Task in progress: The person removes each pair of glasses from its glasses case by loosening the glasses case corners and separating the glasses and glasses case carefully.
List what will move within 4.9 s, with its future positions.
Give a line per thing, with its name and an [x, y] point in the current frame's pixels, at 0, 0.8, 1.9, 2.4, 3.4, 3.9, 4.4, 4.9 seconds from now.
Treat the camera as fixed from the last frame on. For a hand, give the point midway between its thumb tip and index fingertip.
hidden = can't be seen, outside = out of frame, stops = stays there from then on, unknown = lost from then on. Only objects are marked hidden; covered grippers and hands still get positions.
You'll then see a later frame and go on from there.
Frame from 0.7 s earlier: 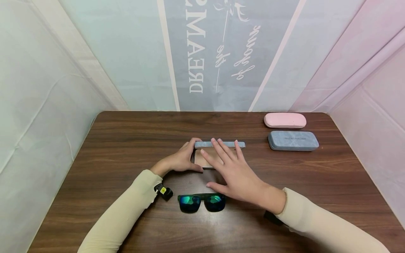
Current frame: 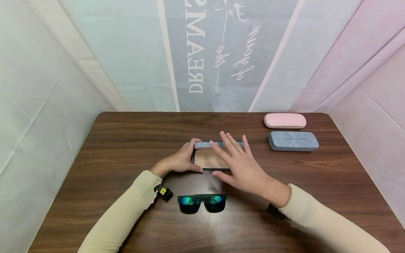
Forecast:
right hand: [215, 159] [221, 150] [229, 142] [234, 138] [239, 138] [239, 141] [238, 142] [237, 145]

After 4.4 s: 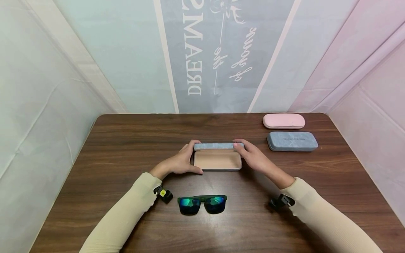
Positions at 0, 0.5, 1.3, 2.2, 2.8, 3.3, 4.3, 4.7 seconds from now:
right hand: [237, 143] [236, 145] [236, 146] [236, 148] [235, 150] [235, 161] stops

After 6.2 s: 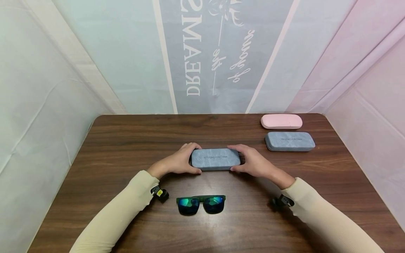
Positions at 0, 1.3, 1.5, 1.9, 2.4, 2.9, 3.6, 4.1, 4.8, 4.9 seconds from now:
blue-gray glasses case: [216, 159] [206, 145] [205, 144] [200, 138] [193, 130] [188, 125] [181, 122] [176, 124] stops
left hand: [205, 162] [194, 147] [193, 144] [188, 138] [181, 130] [176, 125] [169, 121] [165, 124] stops
right hand: [233, 158] [223, 144] [221, 142] [217, 135] [209, 127] [203, 122] [195, 119] [191, 122] stops

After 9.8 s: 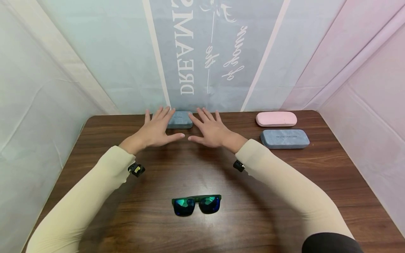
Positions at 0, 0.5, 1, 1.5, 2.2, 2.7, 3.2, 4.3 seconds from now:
left hand: [180, 121] [187, 126] [192, 127] [202, 128] [223, 134] [232, 133] [239, 133] [263, 133]
right hand: [191, 126] [196, 131] [205, 130] [219, 131] unknown

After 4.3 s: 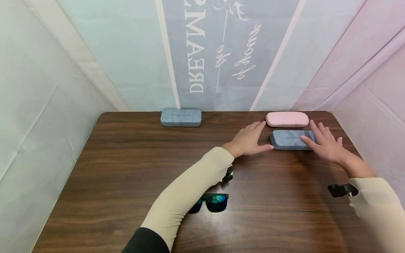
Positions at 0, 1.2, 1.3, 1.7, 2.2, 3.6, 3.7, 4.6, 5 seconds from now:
blue-gray glasses case: [294, 140] [295, 141] [294, 142] [292, 142] [291, 143] [284, 141] [281, 140] [258, 143] [248, 142]
left hand: [273, 134] [282, 140] [282, 141] [280, 141] [279, 143] [269, 139] [268, 139] [245, 142] [235, 142]
right hand: [313, 128] [314, 133] [312, 134] [309, 142] [309, 143] [301, 141] [299, 141] [277, 142] [267, 141]

